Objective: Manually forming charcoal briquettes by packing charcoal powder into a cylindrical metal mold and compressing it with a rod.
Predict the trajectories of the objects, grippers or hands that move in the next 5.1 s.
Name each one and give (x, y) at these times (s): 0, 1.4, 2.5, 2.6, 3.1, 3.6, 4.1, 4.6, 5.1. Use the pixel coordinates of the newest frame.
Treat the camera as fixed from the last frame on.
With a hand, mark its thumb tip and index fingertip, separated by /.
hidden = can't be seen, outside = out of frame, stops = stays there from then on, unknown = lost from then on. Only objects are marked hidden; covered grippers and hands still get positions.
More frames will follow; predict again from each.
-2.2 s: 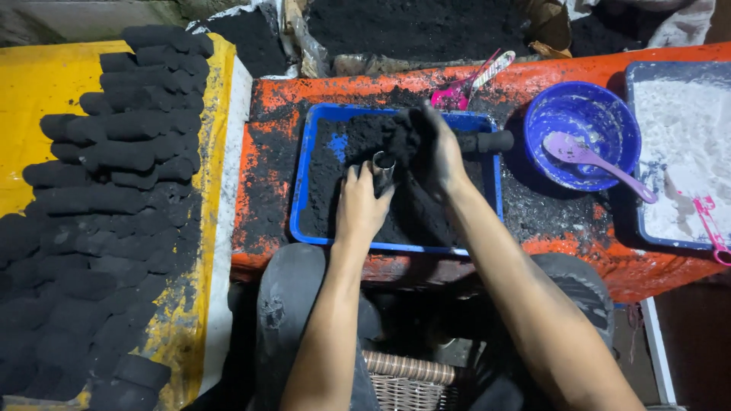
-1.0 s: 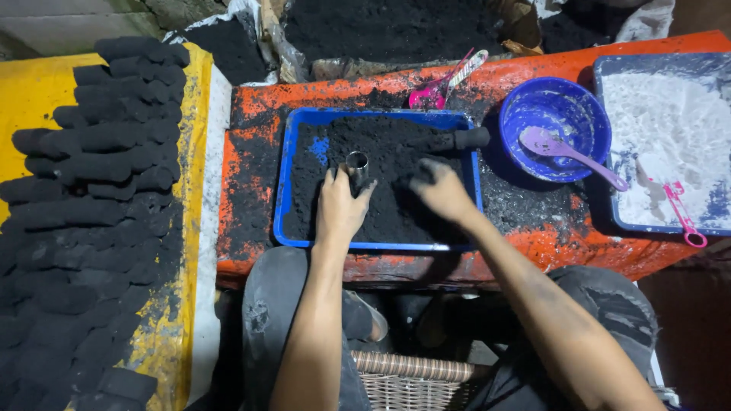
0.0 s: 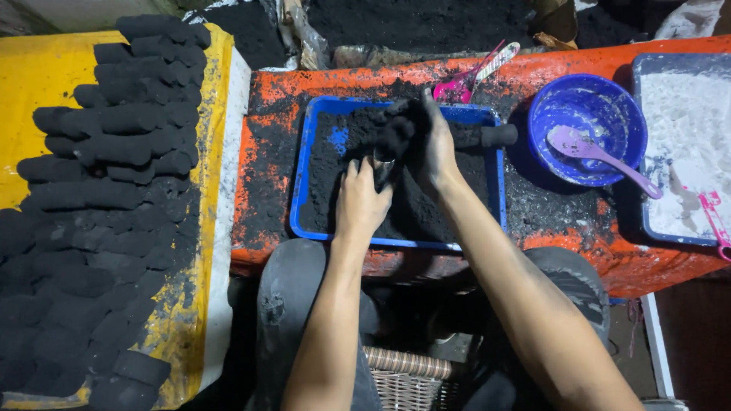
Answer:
right hand: (426, 85)/(399, 107) (453, 122)/(441, 129) (376, 170)/(380, 168) (374, 175)/(379, 173) (407, 143)/(409, 129) (461, 224)/(450, 197) (456, 127)/(457, 136) (452, 88)/(447, 113) (432, 88)/(395, 104)

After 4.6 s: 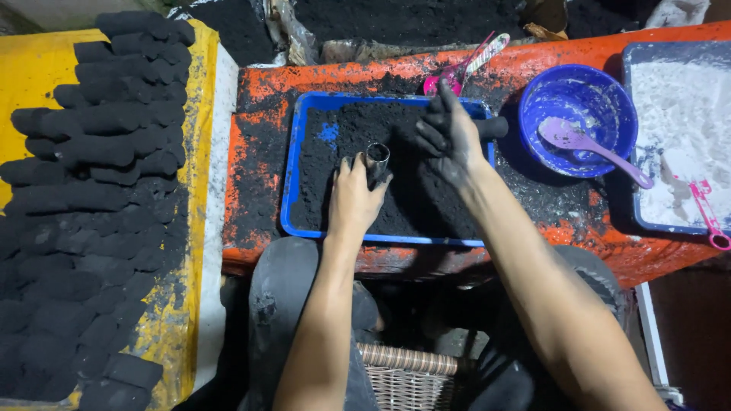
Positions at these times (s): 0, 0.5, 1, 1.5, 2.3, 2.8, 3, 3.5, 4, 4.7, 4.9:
right hand: (438, 80)/(434, 106) (418, 81)/(381, 97) (412, 175)/(409, 153) (434, 207)/(426, 194) (382, 144)/(377, 122) (400, 148)/(399, 128) (449, 174)/(454, 165) (443, 185)/(448, 174) (426, 176)/(427, 169) (388, 144)/(389, 132) (384, 149)/(383, 142)

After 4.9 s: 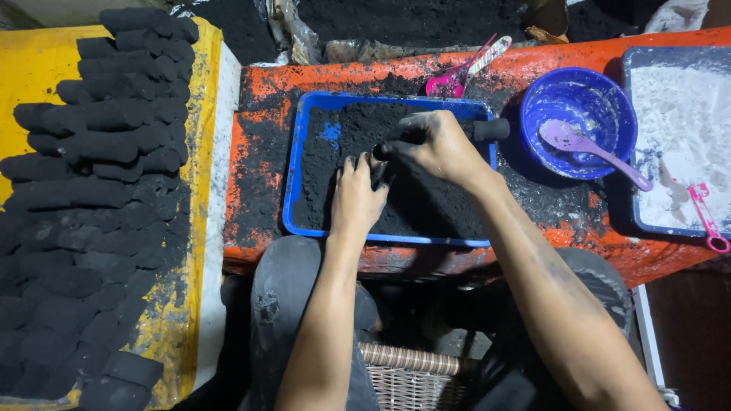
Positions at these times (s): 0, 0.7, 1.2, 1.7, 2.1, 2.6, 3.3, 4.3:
right hand: (390, 147)/(389, 140) (436, 187)/(428, 158) (420, 203)/(409, 179) (438, 109)/(429, 132) (435, 109)/(427, 131) (432, 109)/(437, 145) (427, 109)/(438, 130) (389, 89)/(372, 113)

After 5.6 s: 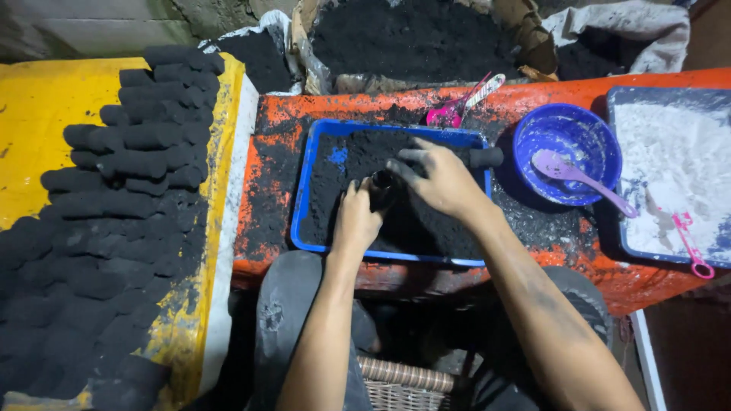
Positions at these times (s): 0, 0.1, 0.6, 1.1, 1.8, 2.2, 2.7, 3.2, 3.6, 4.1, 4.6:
black plunger rod: (477, 158) (477, 158) (477, 158) (477, 158) (477, 158) (477, 158) (477, 158) (459, 170) (458, 160) (468, 188) (465, 202)
left hand: (380, 204)/(371, 178) (379, 204)/(370, 177) (380, 204)/(370, 176) (383, 202)/(369, 177) (380, 202)/(369, 175) (381, 202)/(369, 175) (388, 200)/(370, 175) (401, 187)/(385, 171) (401, 190)/(384, 173) stops
right hand: (392, 172)/(390, 163) (389, 179)/(386, 161) (387, 210)/(382, 186) (375, 203)/(376, 177) (407, 205)/(386, 172) (408, 208)/(404, 190) (432, 174)/(424, 142) (474, 189)/(472, 163) (482, 182)/(486, 152) (480, 200)/(488, 181) (486, 223)/(498, 206)

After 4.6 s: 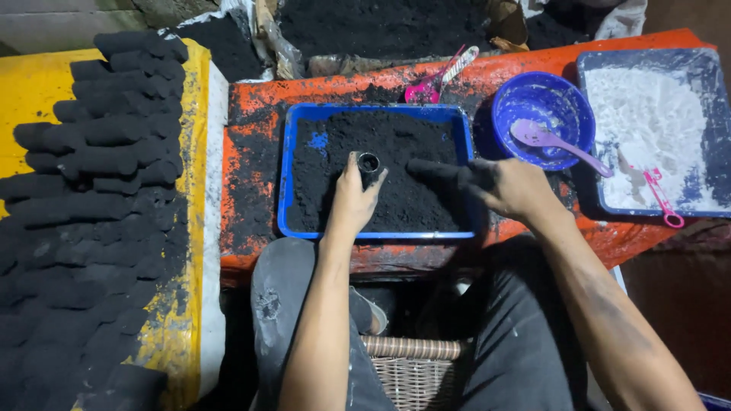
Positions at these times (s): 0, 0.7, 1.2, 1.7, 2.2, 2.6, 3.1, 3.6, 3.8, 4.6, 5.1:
cylindrical metal mold: (368, 168) (364, 171) (379, 179) (371, 174) (358, 165) (355, 164) (373, 169) (405, 165) (398, 173) (374, 189) (374, 192)
black plunger rod: (450, 174) (385, 138) (373, 142) (355, 146) (348, 144) (349, 144) (371, 153) (465, 207) (438, 228) (411, 237) (410, 237)
left hand: (386, 172)/(364, 154) (373, 182)/(361, 154) (384, 185)/(368, 158) (376, 173)/(360, 154) (370, 164)/(369, 166) (369, 162)/(366, 169) (385, 174)/(373, 153) (367, 162)/(352, 151) (366, 162)/(363, 155) (378, 166)/(372, 175) (381, 167)/(377, 175)
right hand: (472, 192)/(482, 174) (423, 158)/(427, 129) (373, 143)/(414, 132) (365, 154)/(385, 143) (369, 141)/(366, 132) (377, 142)/(374, 136) (384, 159)/(392, 144) (473, 216)/(471, 212) (447, 248)/(445, 242) (411, 264)/(415, 246) (406, 257)/(409, 241)

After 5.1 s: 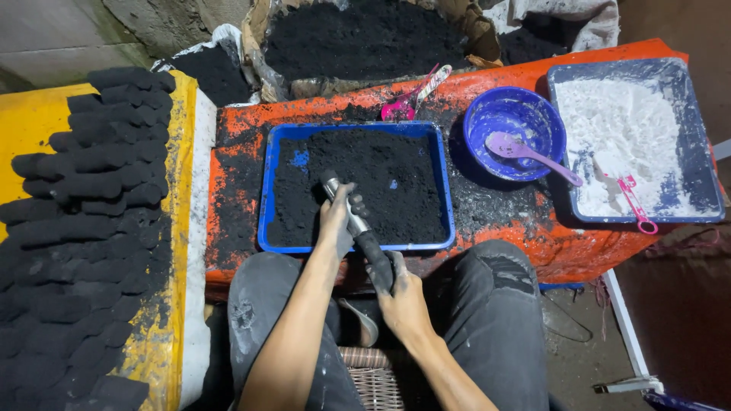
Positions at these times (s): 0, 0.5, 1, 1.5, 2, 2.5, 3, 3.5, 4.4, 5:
cylindrical metal mold: (345, 208) (348, 208) (352, 212) (364, 216) (402, 193) (391, 192) (386, 196) stops
black plunger rod: (372, 251) (374, 253) (378, 256) (381, 257) (421, 240) (413, 235) stops
cylindrical charcoal briquette: (327, 176) (329, 175) (332, 177) (341, 170) stops
left hand: (355, 184)/(351, 192) (357, 185)/(354, 192) (362, 188)/(360, 197) (380, 197)/(379, 205) (352, 181)/(331, 162) (351, 194)/(338, 143) (356, 190)/(342, 148) (355, 190)/(342, 151) (354, 190)/(338, 147) (356, 192)/(338, 154)
right hand: (373, 270)/(377, 255) (373, 272)/(381, 251) (365, 267)/(383, 247) (371, 259)/(386, 237) (415, 232)/(416, 229) (407, 226)/(409, 227) (403, 226)/(406, 225) stops

